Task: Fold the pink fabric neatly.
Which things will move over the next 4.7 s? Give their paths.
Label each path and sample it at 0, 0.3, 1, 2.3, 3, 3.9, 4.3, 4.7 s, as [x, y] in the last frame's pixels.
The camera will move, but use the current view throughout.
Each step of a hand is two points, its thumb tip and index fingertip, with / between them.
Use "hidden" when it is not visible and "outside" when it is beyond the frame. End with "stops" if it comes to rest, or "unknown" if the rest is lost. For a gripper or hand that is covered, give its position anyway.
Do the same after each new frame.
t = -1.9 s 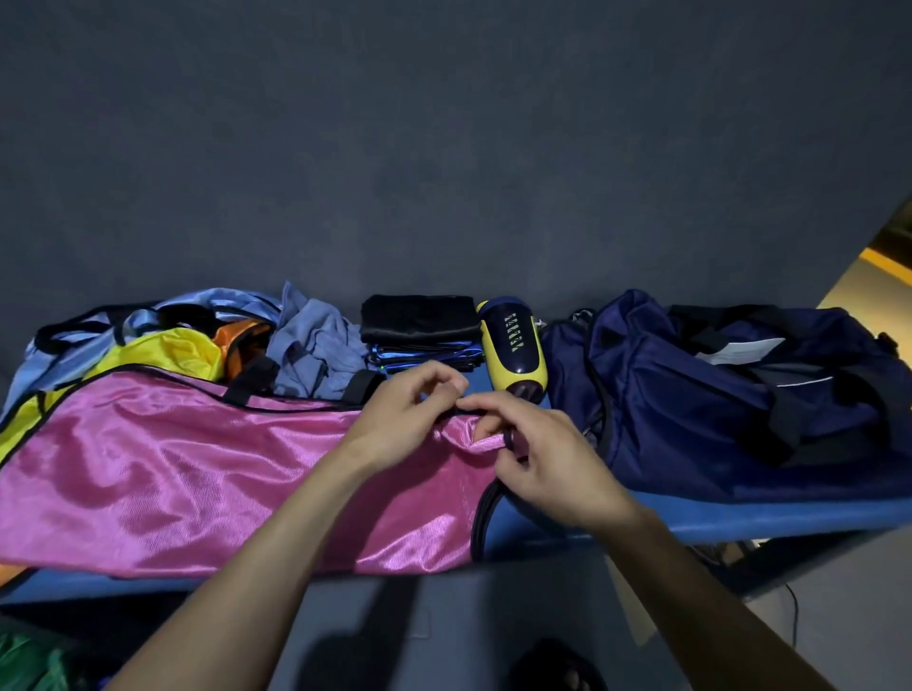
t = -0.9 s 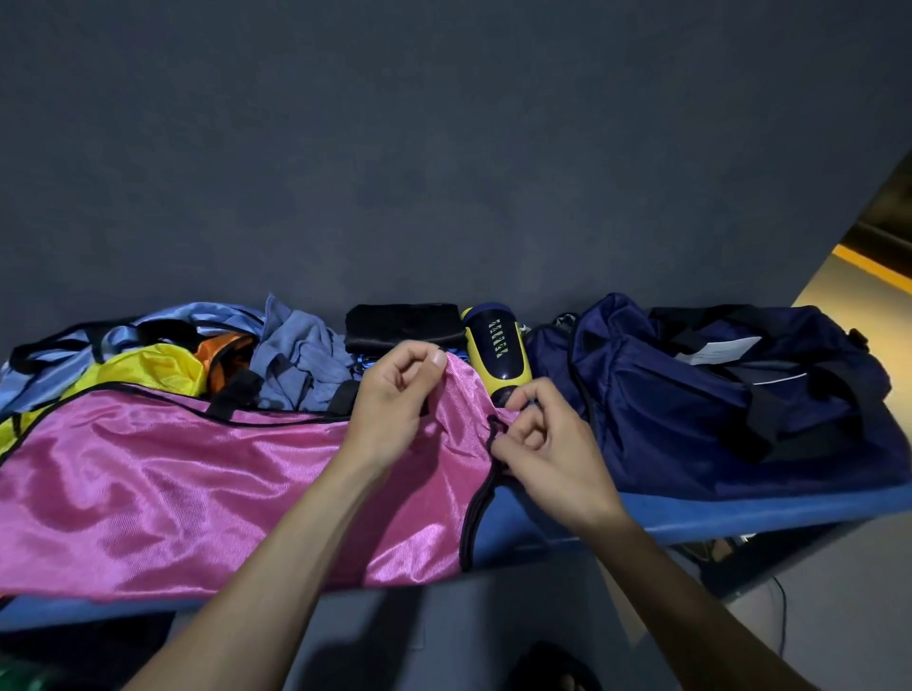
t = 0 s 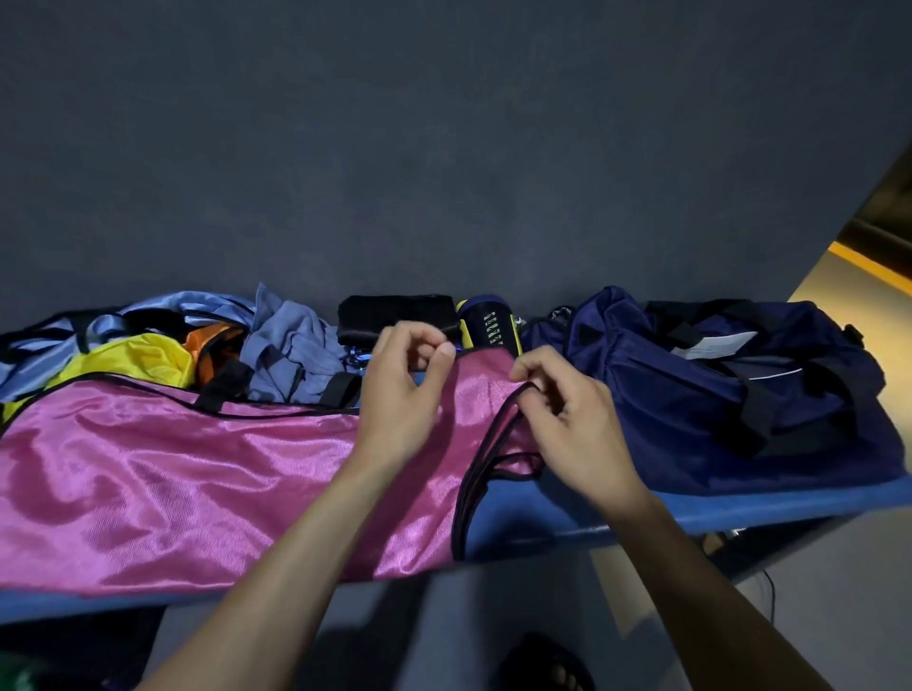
pink satin vest with black trim: [235, 493] [238, 493] [240, 497] [187, 496] [216, 507] [303, 500] [305, 512] [328, 512]
left hand: [447, 347]/[449, 344] [506, 427]/[496, 393] [426, 363]/[415, 375] [397, 375]/[371, 446] [474, 335]/[425, 391] [352, 415]/[355, 390] [368, 423]/[366, 414] [374, 404]/[367, 427]
right hand: [527, 392]/[515, 391] [507, 397]/[484, 376] [545, 408]/[551, 404] [530, 408]/[501, 367] [478, 375]/[484, 325] [541, 386]/[544, 354] [563, 388]/[538, 378] [592, 383]/[557, 378]

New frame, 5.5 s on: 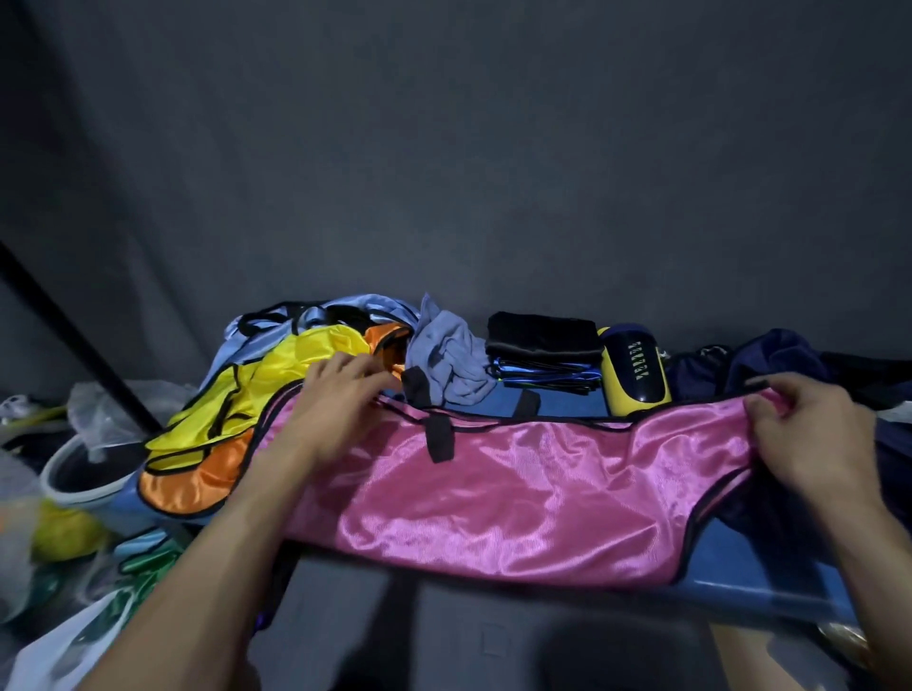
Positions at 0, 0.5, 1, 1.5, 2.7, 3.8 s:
pink satin vest with black trim: [506, 499] [565, 513] [569, 515] [557, 512] [627, 544] [483, 510]
left hand: [395, 416]/[400, 390] [404, 405]/[391, 422] [522, 475]/[529, 464] [486, 429]/[489, 423] [644, 514]/[634, 460] [389, 431]/[385, 412]
right hand: [754, 403]/[748, 391] [848, 411]/[841, 395] [852, 400]/[849, 379] [840, 396]/[839, 376] [812, 319]/[802, 299] [521, 426]/[504, 424]

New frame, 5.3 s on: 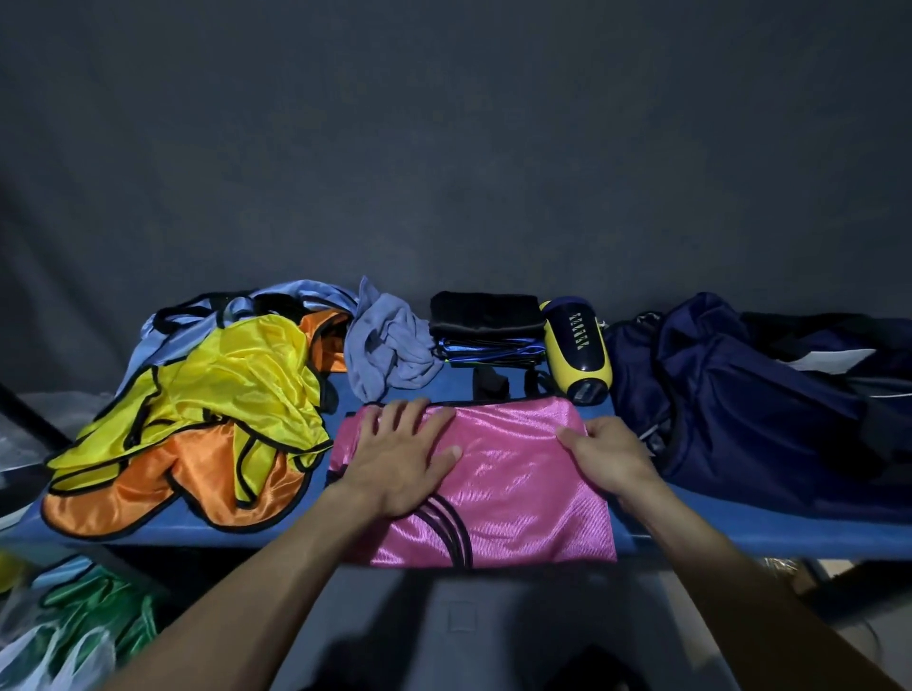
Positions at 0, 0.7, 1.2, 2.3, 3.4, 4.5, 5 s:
pink satin vest with black trim: [484, 482] [511, 487] [489, 479] [418, 478] stops
left hand: [460, 444]/[450, 410] [504, 450]/[475, 401] [449, 447]/[440, 439] [384, 423]/[380, 424] [381, 422]/[381, 423] [381, 418]/[382, 421] [360, 509]/[399, 468]
right hand: [559, 428]/[570, 455] [564, 418]/[577, 453] [536, 396]/[567, 425] [439, 585]/[452, 549] [459, 580]/[466, 569] [466, 573]/[475, 576] [487, 589]/[455, 506]

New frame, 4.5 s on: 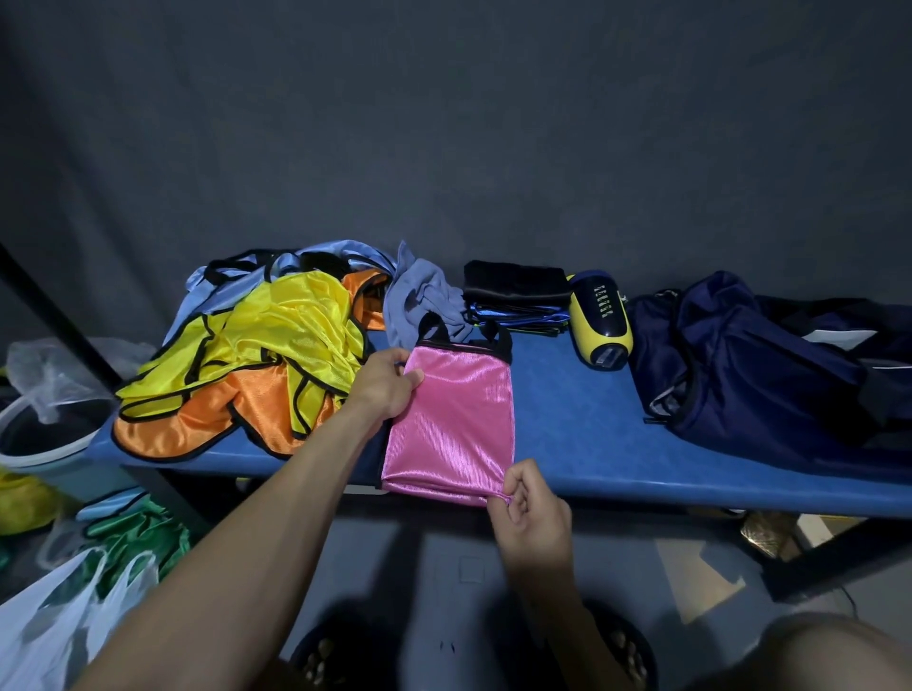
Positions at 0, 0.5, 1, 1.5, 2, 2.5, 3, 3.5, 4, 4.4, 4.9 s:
pink satin vest with black trim: [453, 423] [454, 425] [472, 405] [506, 400] [497, 386] stops
left hand: [419, 369]/[420, 371] [406, 443]/[442, 409] [428, 435]/[453, 417] [471, 339]/[465, 361] [467, 324]/[457, 313] [507, 352]/[508, 367] [510, 374]/[507, 389] [462, 486]/[474, 453] [490, 456]/[484, 441] [492, 403]/[477, 432] [492, 375]/[491, 411]
right hand: [500, 503]/[510, 502] [514, 522]/[491, 445] [531, 408]/[515, 395] [533, 357]/[538, 365] [533, 337]/[525, 336] [516, 350]/[510, 353] [518, 382]/[509, 385] [559, 495]/[534, 450] [553, 444]/[549, 434] [545, 419]/[551, 429] [532, 414]/[532, 387]

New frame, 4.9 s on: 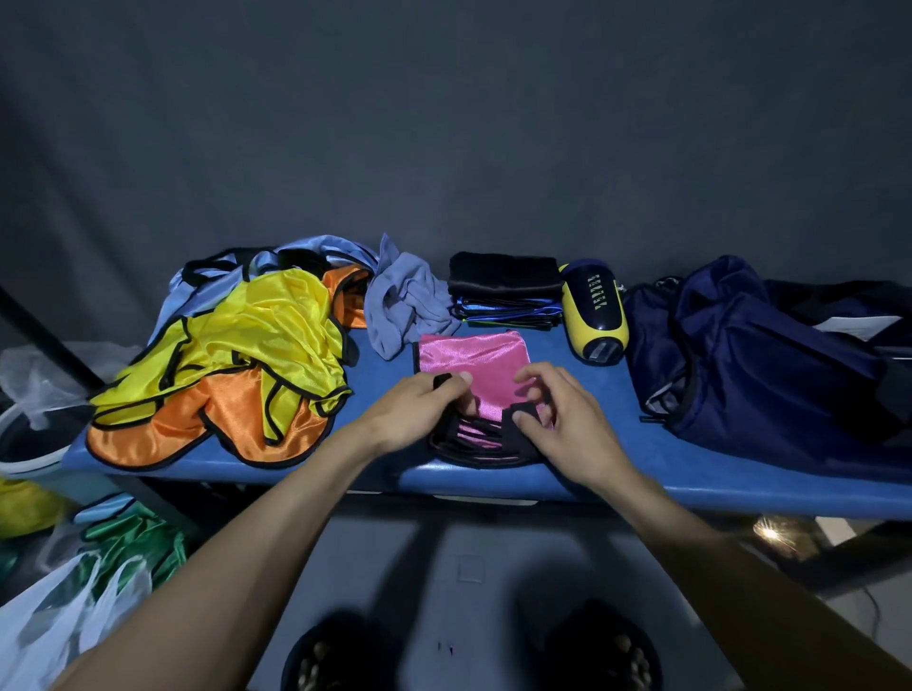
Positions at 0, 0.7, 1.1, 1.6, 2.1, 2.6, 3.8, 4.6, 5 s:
pink satin vest with black trim: [482, 390] [480, 390] [482, 388] [486, 387] [483, 391] [486, 395] [486, 389] [496, 386] [501, 387]
left hand: [471, 375]/[471, 414] [465, 388]/[433, 379] [465, 454]/[478, 425] [469, 397]/[470, 403] [461, 415]/[461, 416] [455, 446]/[456, 429] [438, 346]/[429, 395] [485, 380]/[485, 354] [478, 382]/[483, 354]
right hand: [516, 416]/[515, 387] [507, 426]/[508, 428] [508, 434]/[508, 425] [508, 469]/[502, 421] [528, 442]/[501, 423] [519, 431]/[515, 416] [524, 350]/[530, 370] [520, 354]/[522, 357] [514, 356]/[539, 384]

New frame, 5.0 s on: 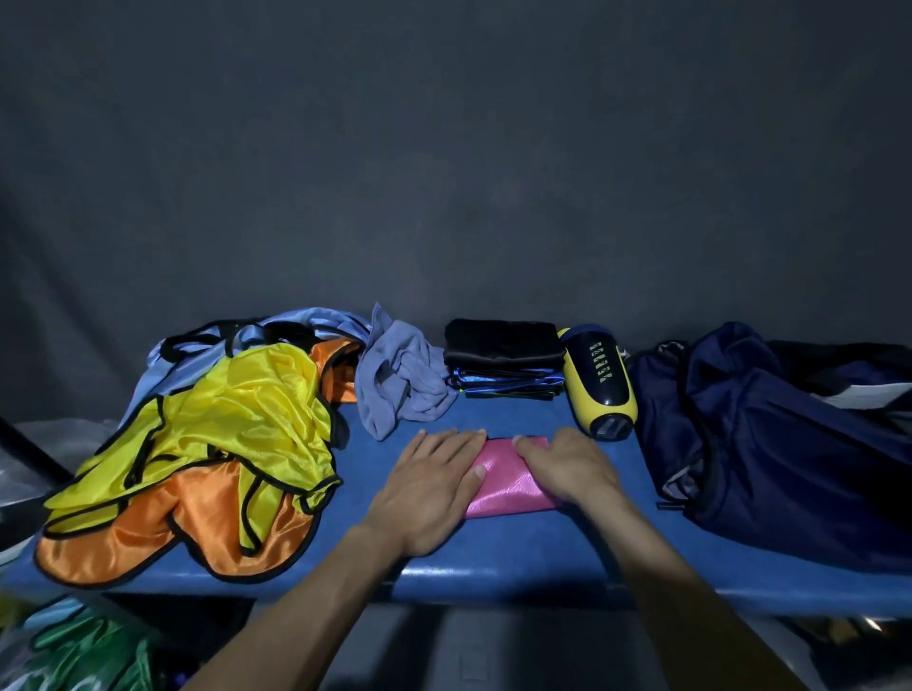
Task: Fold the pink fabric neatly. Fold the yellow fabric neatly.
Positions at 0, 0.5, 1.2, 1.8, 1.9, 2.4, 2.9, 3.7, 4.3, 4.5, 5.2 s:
pink satin vest with black trim: [506, 476] [487, 431] [509, 308] [527, 316] [517, 318] [503, 325] [494, 321] [465, 339] stops
yellow satin vest with black trim: [221, 423] [221, 423] [221, 423] [221, 423] [221, 423] [221, 423] [192, 417] [234, 429] [394, 394] [446, 420] [435, 488]
left hand: [479, 467]/[483, 430] [469, 418]/[482, 395] [481, 286]/[481, 290] [512, 324]/[517, 315] [512, 326]/[518, 323] [490, 328]/[489, 319] [313, 370]/[337, 337] [377, 410]/[389, 391] [205, 438]/[233, 379] [251, 393]/[267, 361] [278, 363]/[310, 355]
right hand: [516, 432]/[545, 462] [497, 384]/[523, 381] [549, 300]/[558, 289] [547, 320]/[535, 303] [524, 324]/[516, 313] [510, 326]/[517, 309] [465, 349]/[471, 315] [346, 435]/[333, 435] [535, 291]/[485, 284] [585, 284]/[493, 305] [551, 385]/[560, 364]

